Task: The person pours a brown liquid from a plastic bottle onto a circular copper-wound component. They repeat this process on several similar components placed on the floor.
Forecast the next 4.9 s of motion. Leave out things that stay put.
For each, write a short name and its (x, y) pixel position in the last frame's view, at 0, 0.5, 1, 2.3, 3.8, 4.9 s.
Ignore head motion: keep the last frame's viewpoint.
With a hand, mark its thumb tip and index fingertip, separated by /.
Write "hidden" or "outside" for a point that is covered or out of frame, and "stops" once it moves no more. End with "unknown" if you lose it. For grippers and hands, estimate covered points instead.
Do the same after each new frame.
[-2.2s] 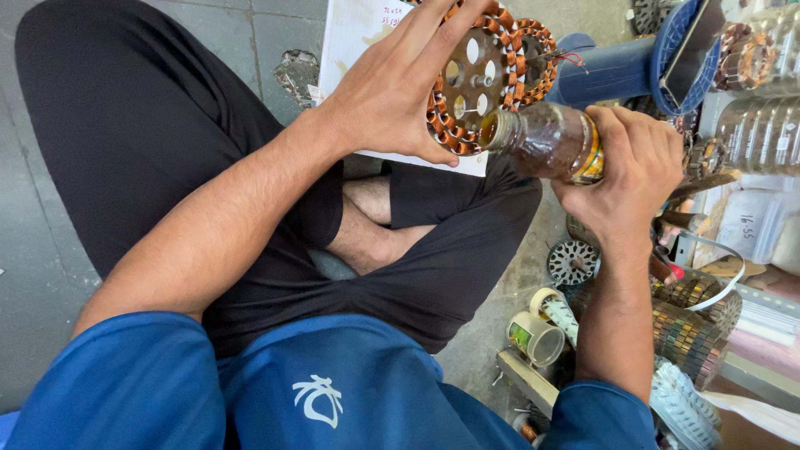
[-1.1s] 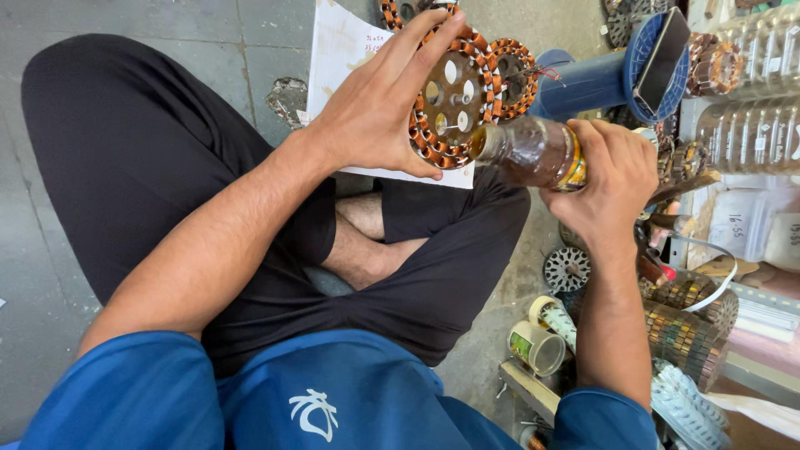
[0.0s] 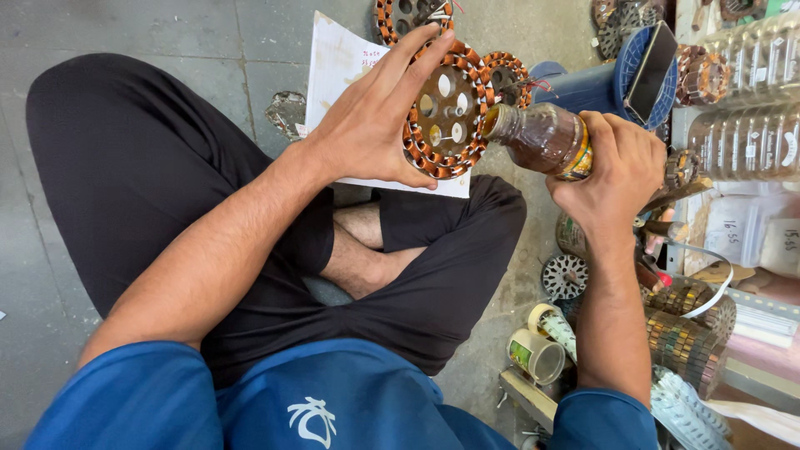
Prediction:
plastic bottle of brown liquid: (570, 144) (570, 131) (571, 111) (546, 76) (514, 113) (524, 157)
copper-wound circular stator: (440, 110) (438, 112) (437, 112) (428, 111) (415, 112) (425, 105)
left hand: (428, 188)/(446, 36) (430, 183)/(447, 34) (427, 187)/(444, 31) (427, 186)/(431, 27) (420, 191)/(416, 26) (421, 187)/(421, 23)
right hand: (566, 166)/(583, 125) (569, 155)/(585, 112) (567, 132)/(587, 90) (556, 101)/(566, 54) (518, 131)/(528, 84) (520, 174)/(533, 132)

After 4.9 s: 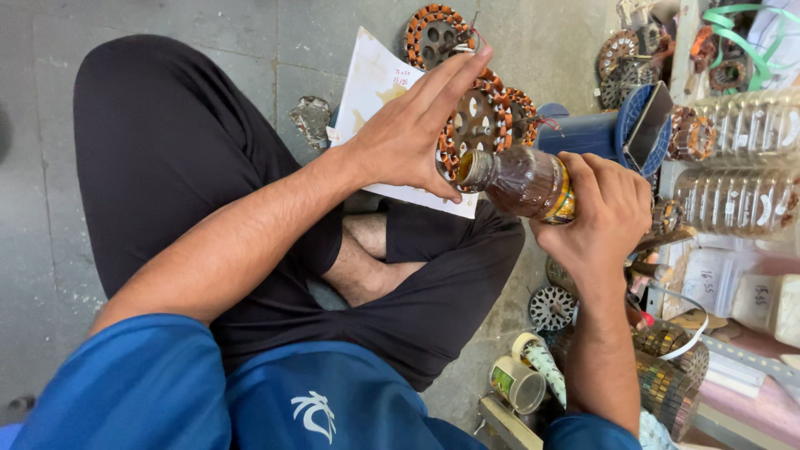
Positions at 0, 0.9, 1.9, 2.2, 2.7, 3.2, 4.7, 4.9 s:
plastic bottle of brown liquid: (551, 186) (560, 196) (566, 207) (576, 207) (584, 204) (586, 200) (598, 155) (599, 139)
right hand: (544, 202)/(564, 164) (553, 208)/(574, 176) (557, 217)/(582, 187) (572, 220)/(593, 188) (575, 219)/(598, 185) (582, 209)/(603, 179) (597, 181)/(617, 142) (595, 160)/(619, 121)

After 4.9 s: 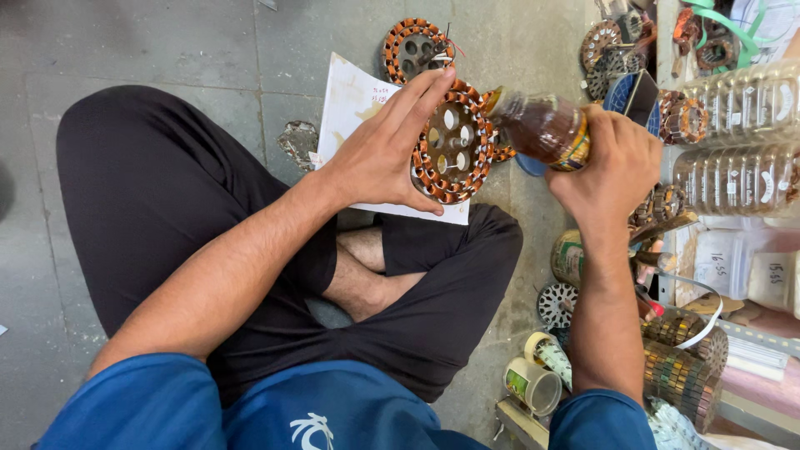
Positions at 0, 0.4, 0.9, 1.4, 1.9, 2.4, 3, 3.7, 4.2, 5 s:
plastic bottle of brown liquid: (569, 136) (565, 128) (559, 112) (550, 104) (547, 102) (536, 106) (520, 124) (515, 144) (516, 165) (532, 199)
left hand: (438, 216)/(448, 73) (438, 216)/(446, 73) (436, 217)/(444, 73) (436, 216)/(445, 73) (436, 215)/(438, 66) (436, 216)/(439, 64) (438, 214)/(433, 64) (435, 213)/(429, 62) (436, 213)/(431, 63) (431, 217)/(435, 66)
right hand: (568, 157)/(585, 118) (571, 148)/(582, 110) (566, 134)/(578, 93) (568, 131)/(571, 90) (559, 123)/(563, 82) (545, 124)/(556, 83) (530, 131)/(539, 92) (528, 158)/(532, 117) (526, 181)/(531, 137) (526, 214)/(540, 176)

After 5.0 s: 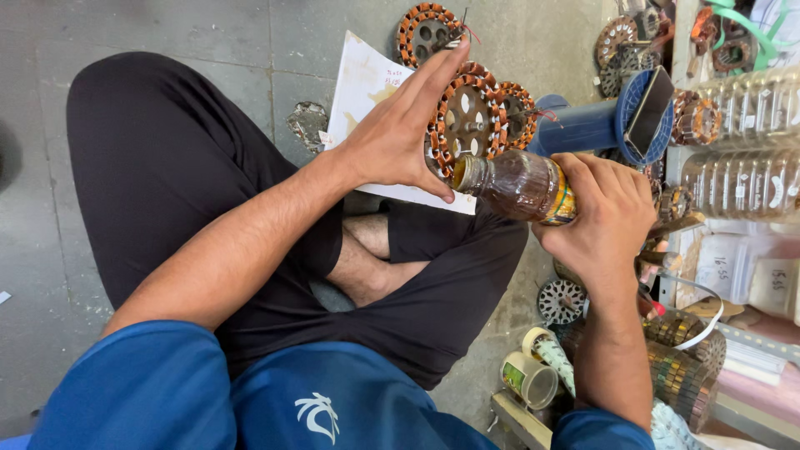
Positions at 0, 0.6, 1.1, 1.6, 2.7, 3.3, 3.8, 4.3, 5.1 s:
plastic bottle of brown liquid: (550, 190) (548, 189) (563, 201) (573, 200) (562, 160) (557, 160) (559, 162) (559, 155) (554, 154)
copper-wound circular stator: (465, 122) (468, 126) (465, 125) (466, 124) (464, 89) outside outside outside outside
copper-wound circular stator: (431, 36) (431, 36) (431, 36) (431, 36) (431, 36) (431, 36) (431, 36) (435, 45) (500, 59)
left hand: (445, 205)/(458, 47) (446, 203)/(466, 50) (446, 200)/(462, 49) (448, 197)/(458, 44) (466, 133)/outside outside outside (426, 31)/(432, 18) (475, 28)/(464, 33)
right hand: (542, 206)/(560, 166) (542, 204)/(562, 165) (560, 217)/(573, 178) (563, 215)/(583, 179) (522, 156)/(570, 153) (520, 156)/(565, 154) (521, 159)/(563, 158) (526, 151)/(568, 149) (527, 152)/(563, 144)

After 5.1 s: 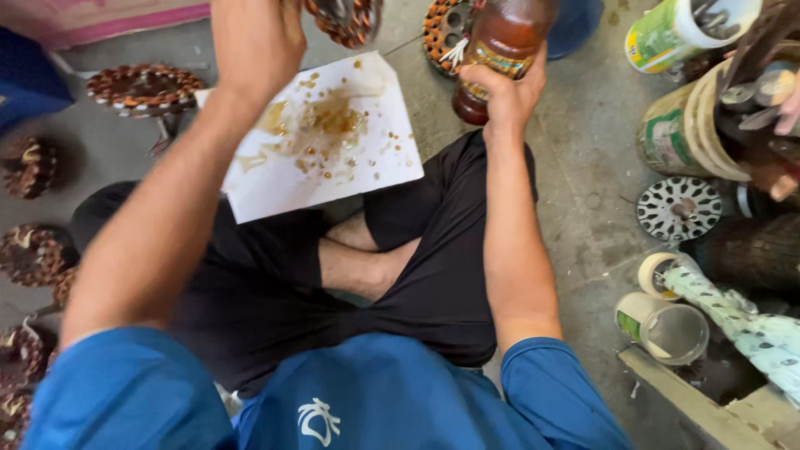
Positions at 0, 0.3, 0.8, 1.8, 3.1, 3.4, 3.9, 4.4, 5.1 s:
plastic bottle of brown liquid: (504, 48) (500, 53) (504, 60) (503, 62) (498, 66) (471, 76) (437, 101) (415, 131) (423, 132)
copper-wound circular stator: (342, 13) (333, 67) (308, 108) (298, 145) (295, 111) (287, 116) (286, 121) (276, 125) (281, 126)
left hand: (288, 11)/(287, 22) (307, 79)/(296, 95) (292, 137)/(287, 130) (283, 193)/(291, 43) (355, 169)/(237, 100) (347, 179)/(237, 97) (349, 193)/(218, 90) (349, 180)/(214, 97) (352, 166)/(228, 103)
right hand: (466, 70)/(512, 27) (464, 76)/(512, 30) (469, 80)/(516, 37) (467, 83)/(512, 36) (459, 92)/(506, 37) (431, 121)/(490, 61) (397, 150)/(445, 86) (432, 153)/(408, 101) (438, 158)/(410, 107)

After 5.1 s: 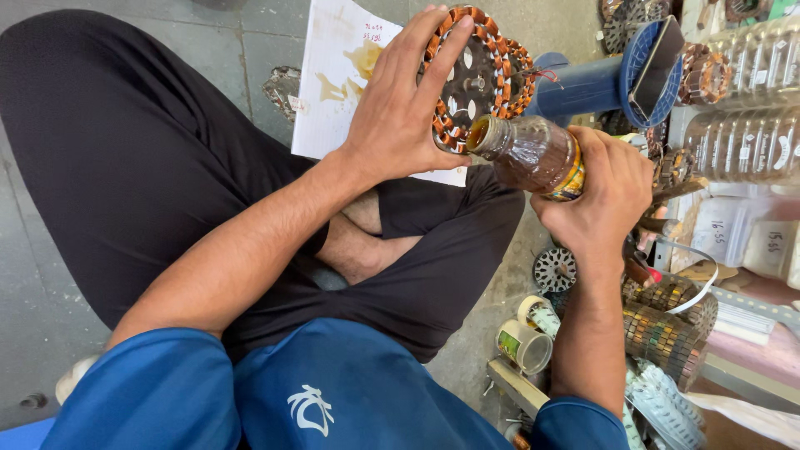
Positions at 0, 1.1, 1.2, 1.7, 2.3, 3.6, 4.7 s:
plastic bottle of brown liquid: (555, 160) (569, 153) (567, 155) (572, 158) (587, 152) (595, 119) (598, 74)
right hand: (542, 184)/(571, 137) (568, 183)/(587, 133) (563, 180)/(586, 134) (573, 184)/(594, 136) (582, 179)/(601, 133) (596, 149)/(619, 101) (605, 108)/(624, 56)

